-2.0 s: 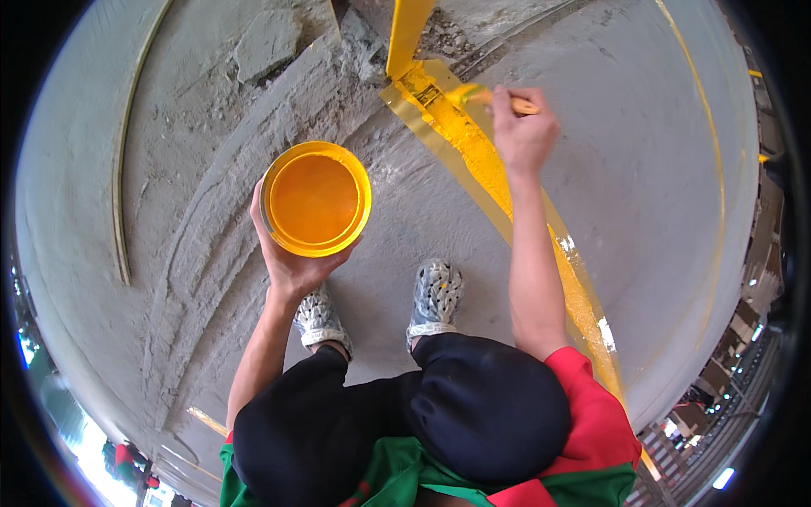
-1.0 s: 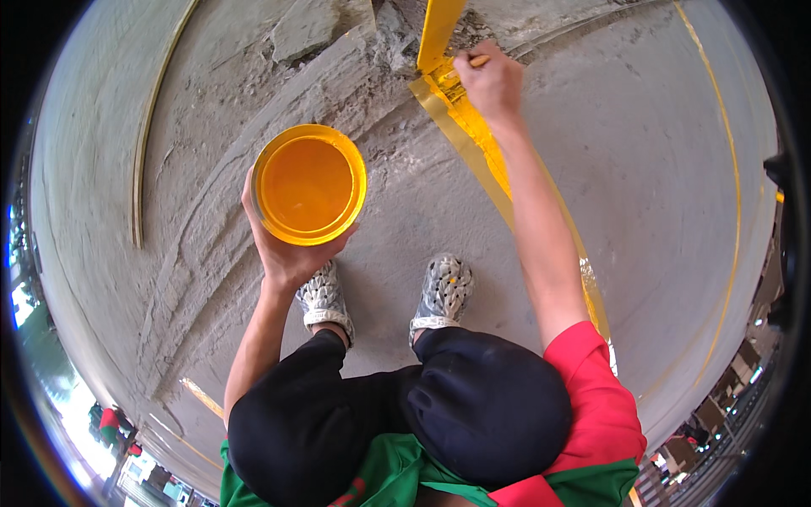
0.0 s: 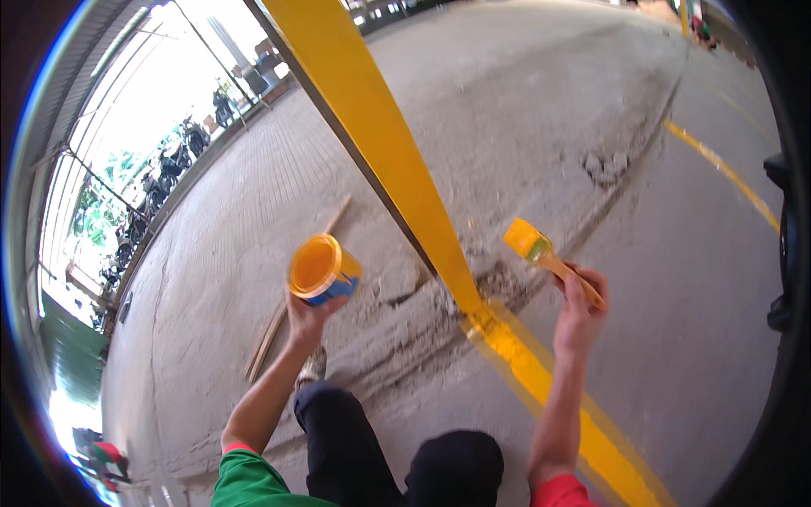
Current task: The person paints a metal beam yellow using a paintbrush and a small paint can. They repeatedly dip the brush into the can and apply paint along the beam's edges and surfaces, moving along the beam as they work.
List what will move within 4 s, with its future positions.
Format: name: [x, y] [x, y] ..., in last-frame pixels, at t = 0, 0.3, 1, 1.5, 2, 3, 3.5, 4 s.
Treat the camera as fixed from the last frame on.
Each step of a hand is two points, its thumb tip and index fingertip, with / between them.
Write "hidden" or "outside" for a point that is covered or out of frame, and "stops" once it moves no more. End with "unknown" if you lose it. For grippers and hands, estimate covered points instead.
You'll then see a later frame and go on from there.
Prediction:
small blue can of yellow paint: [323, 270] [367, 274] [331, 251] [336, 226] [332, 214] [314, 210] [336, 211] [313, 163]
wooden-handled paintbrush: [551, 261] [438, 268] [298, 248] [282, 203] [275, 191] [293, 181] [264, 227] [320, 153]
left hand: [345, 299]/[324, 269] [380, 311]/[353, 248] [319, 292]/[344, 228] [321, 264]/[343, 200] [324, 257]/[334, 184] [307, 262]/[315, 170] [325, 259]/[340, 170] [300, 215]/[321, 131]
right hand: [569, 276]/[573, 270] [459, 278]/[472, 260] [292, 250]/[299, 245] [275, 210]/[285, 204] [268, 196]/[280, 190] [286, 158]/[297, 156] [250, 249]/[249, 238] [298, 137]/[313, 145]

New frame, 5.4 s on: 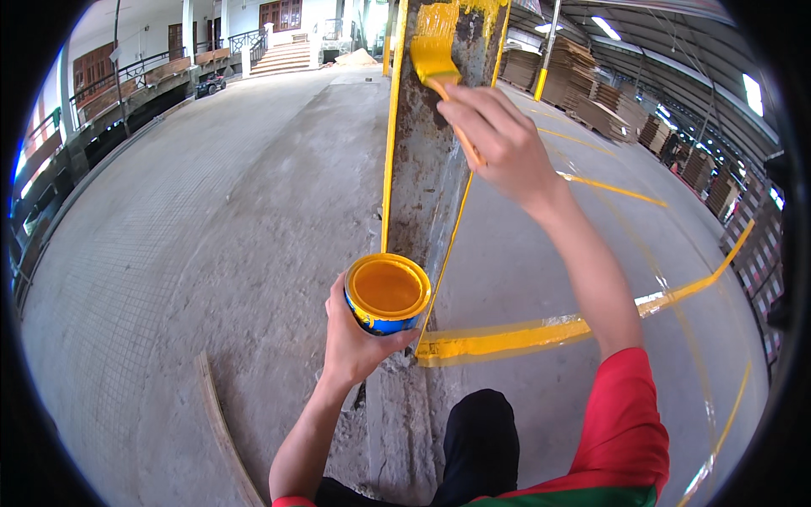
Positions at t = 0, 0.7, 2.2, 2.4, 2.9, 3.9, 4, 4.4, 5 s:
small blue can of yellow paint: [387, 294] [381, 288] [379, 285] [378, 283] [371, 282] [360, 276] stops
wooden-handled paintbrush: [447, 89] [470, 60] [485, 38] [497, 59] [525, 34] [512, 51] [518, 28] [512, 33] [514, 5]
left hand: [413, 331]/[359, 271] [411, 328]/[350, 265] [411, 328]/[352, 258] [409, 327]/[350, 257] [405, 325]/[348, 256] [394, 317]/[339, 254] stops
right hand: [458, 120]/[447, 103] [472, 78]/[466, 58] [488, 66]/[486, 49] [501, 71]/[500, 58] [520, 42]/[521, 40] [503, 40]/[506, 38] [509, 34]/[512, 32] [509, 31]/[511, 31] [508, 4]/[519, 6]

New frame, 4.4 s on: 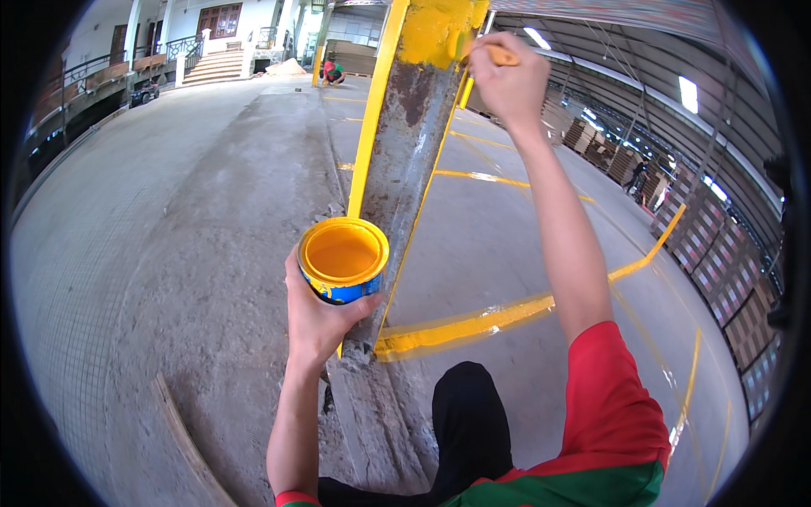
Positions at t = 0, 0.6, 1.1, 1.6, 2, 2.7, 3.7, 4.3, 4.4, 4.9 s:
small blue can of yellow paint: [343, 260] [343, 258] [346, 257] [349, 255] [342, 254] [313, 250] [313, 252] [316, 249] [313, 249] [306, 247]
wooden-handled paintbrush: [482, 49] [488, 27] [487, 28] [474, 58] [477, 68] [422, 218] [402, 253] [427, 195] [418, 226] [394, 286]
left hand: [379, 298]/[316, 239] [379, 295]/[313, 237] [378, 297]/[315, 237] [381, 297]/[314, 234] [374, 294]/[308, 235] [352, 285]/[282, 232] [352, 285]/[284, 233] [355, 281]/[288, 233] [352, 280]/[285, 232] [346, 280]/[281, 235]
right hand: [480, 47]/[480, 47] [484, 26]/[491, 29] [479, 21]/[491, 26] [455, 58]/[468, 62] [463, 54]/[472, 56] [409, 213]/[419, 216] [392, 249]/[401, 250] [416, 183]/[423, 186] [408, 222]/[414, 224] [388, 279]/[392, 282]

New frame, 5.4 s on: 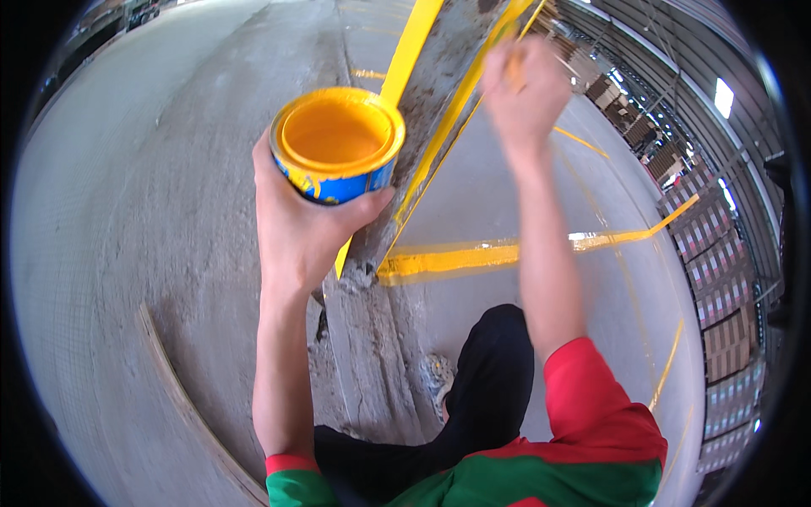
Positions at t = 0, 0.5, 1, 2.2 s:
small blue can of yellow paint: [337, 146] [330, 139] [333, 144] [393, 166]
wooden-handled paintbrush: [513, 66] [520, 72] [535, 31] [542, 106]
left hand: [384, 190]/[298, 121] [381, 188]/[289, 117] [379, 189]/[293, 118] [434, 213]/[360, 134]
right hand: [501, 47]/[510, 55] [500, 57]/[511, 65] [519, 15]/[531, 24] [545, 99]/[545, 94]

